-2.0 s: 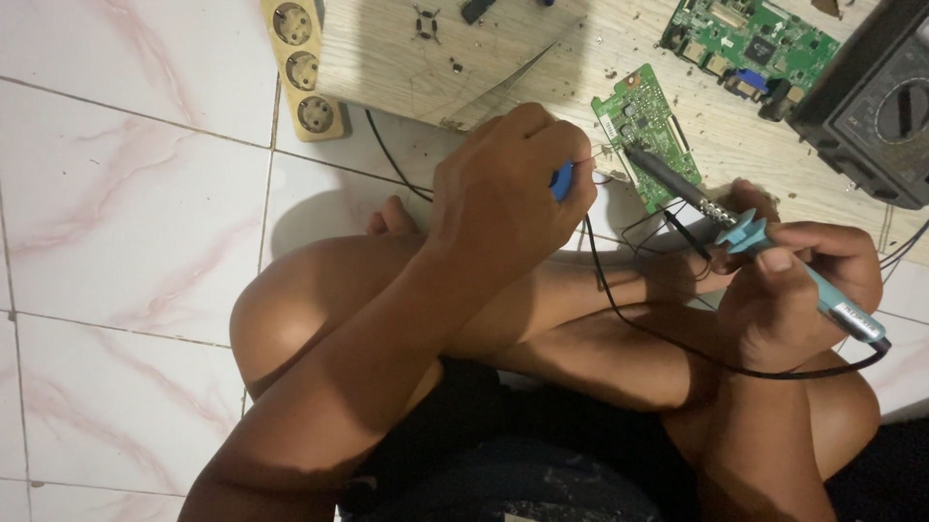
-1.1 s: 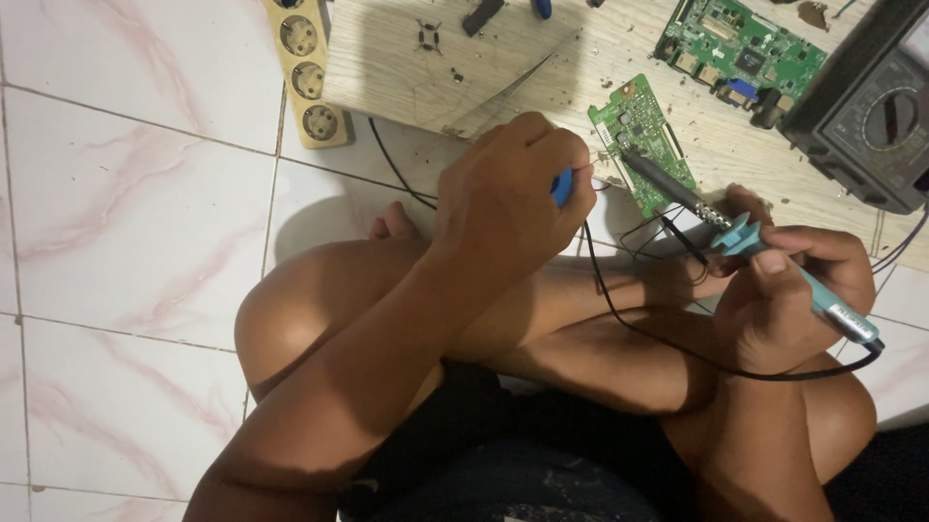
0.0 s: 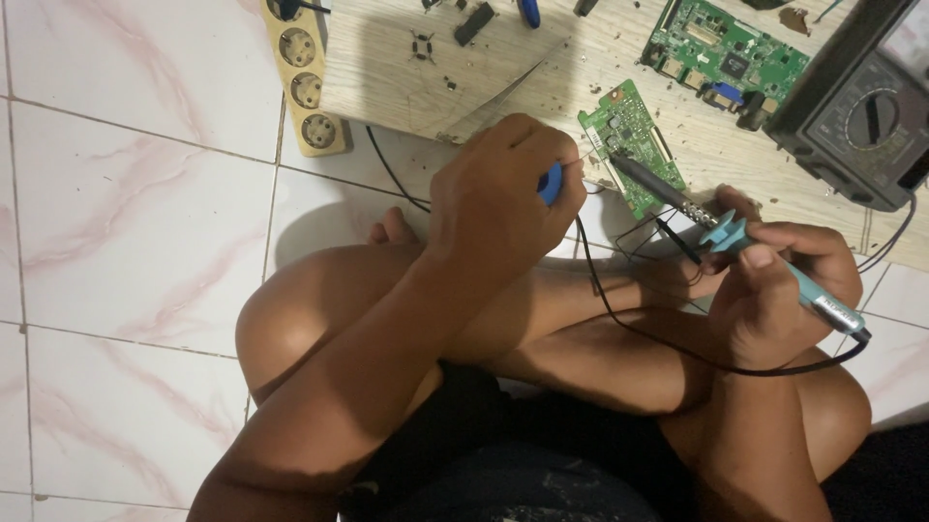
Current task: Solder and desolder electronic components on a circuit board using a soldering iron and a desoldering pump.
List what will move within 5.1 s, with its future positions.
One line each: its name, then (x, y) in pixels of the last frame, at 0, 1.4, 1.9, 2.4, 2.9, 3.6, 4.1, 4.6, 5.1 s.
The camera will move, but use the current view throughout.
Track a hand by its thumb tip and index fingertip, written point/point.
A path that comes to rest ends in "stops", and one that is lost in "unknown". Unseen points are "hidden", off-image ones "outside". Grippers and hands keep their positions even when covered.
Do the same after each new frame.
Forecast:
left hand: (566, 155)/(570, 172) (567, 178)/(566, 178) (564, 177)/(566, 178) (565, 176)/(568, 180) (577, 168)/(571, 167) (576, 168)/(571, 167) (578, 166)/(575, 164) (576, 168)/(573, 171) (576, 174)/(568, 176)

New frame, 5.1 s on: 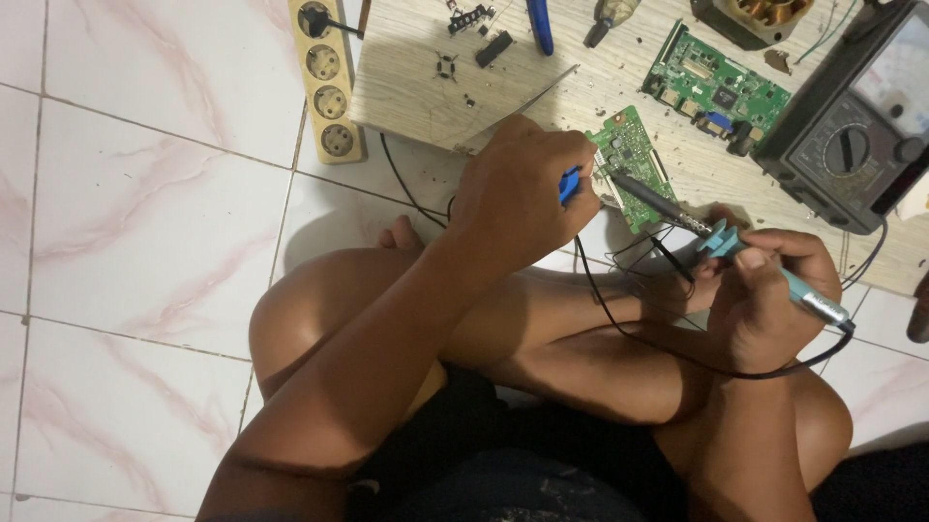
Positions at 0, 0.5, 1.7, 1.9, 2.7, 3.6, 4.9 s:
light blue soldering iron: (726, 242) (726, 242) (828, 260) (831, 257) (750, 254) (734, 246) outside
blue solder wire spool: (569, 184) (570, 183) (559, 179) (562, 179) (568, 188) (569, 190) (520, 176)
left hand: (584, 187)/(577, 188) (581, 182)/(571, 192) (581, 166)/(561, 188) (575, 169)/(572, 173) (578, 177)/(590, 162) (578, 180)/(584, 173) (568, 173)/(573, 179)
right hand: (745, 250)/(747, 247) (745, 251)/(751, 249) (857, 280)/(860, 263) (861, 281)/(855, 271) (776, 260)/(775, 261) (759, 253)/(760, 253) outside

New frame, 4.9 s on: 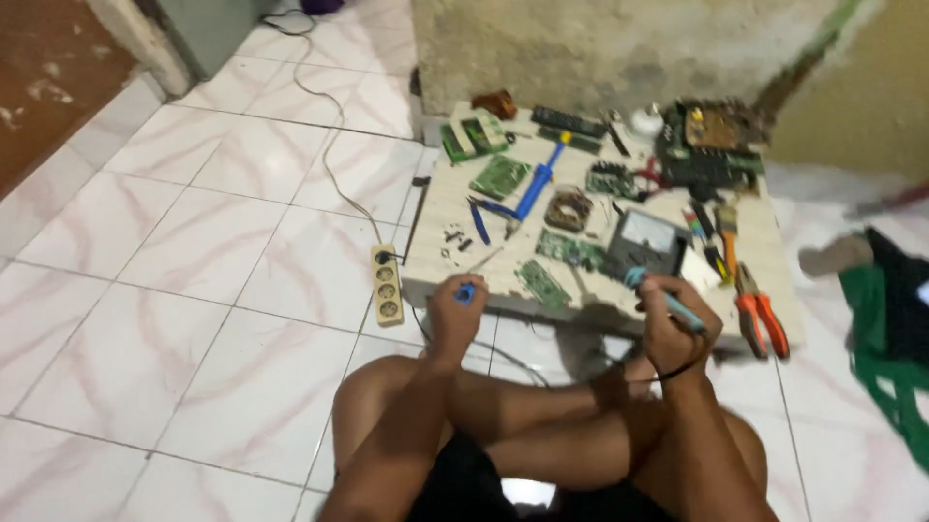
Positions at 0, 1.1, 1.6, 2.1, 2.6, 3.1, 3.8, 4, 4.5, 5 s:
light blue soldering iron: (640, 280) (634, 289) (628, 282) (654, 307) (670, 315) (677, 309) (660, 306) (640, 300) (620, 302) (604, 295)
blue solder wire spool: (464, 293) (490, 282) (494, 272) stops
left hand: (483, 288)/(484, 288) (498, 285)/(493, 264) (533, 300)/(530, 300) (528, 322)/(524, 297) (533, 320)/(547, 283) (555, 314)/(529, 291) (500, 311)/(498, 306) (499, 321)/(505, 310) (509, 310)/(519, 301) (521, 310)/(522, 294)
right hand: (667, 303)/(668, 297) (642, 301)/(646, 294) (636, 296)/(641, 291) (664, 314)/(666, 309) (677, 318)/(679, 314) (683, 317)/(685, 312) (674, 321)/(672, 312) (652, 317)/(651, 309) (632, 308)/(634, 305) (614, 299)/(618, 298)

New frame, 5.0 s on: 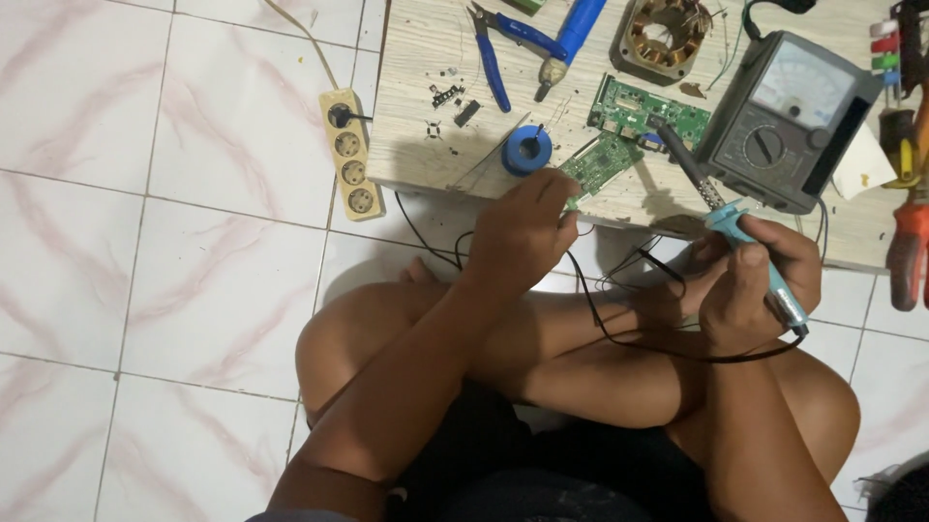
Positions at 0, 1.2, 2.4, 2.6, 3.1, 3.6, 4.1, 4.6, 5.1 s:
light blue soldering iron: (729, 223) (727, 237) (678, 256) (675, 256) (671, 253) (667, 252) (665, 255) stops
blue solder wire spool: (527, 149) (493, 146) (540, 203) (537, 200) stops
left hand: (567, 214)/(575, 194) (522, 160)/(507, 126) (555, 207)/(553, 190) (554, 211)/(551, 191) (554, 194)/(551, 178) (555, 190)/(552, 179) (556, 185)/(554, 173) (560, 185)/(556, 174) (559, 183)/(561, 169)
right hand: (755, 246)/(749, 227) (754, 263)/(753, 244) (699, 264)/(701, 256) (692, 266)/(696, 260) (688, 259)/(689, 252) (686, 262)/(686, 255) (683, 265)/(682, 258) stops

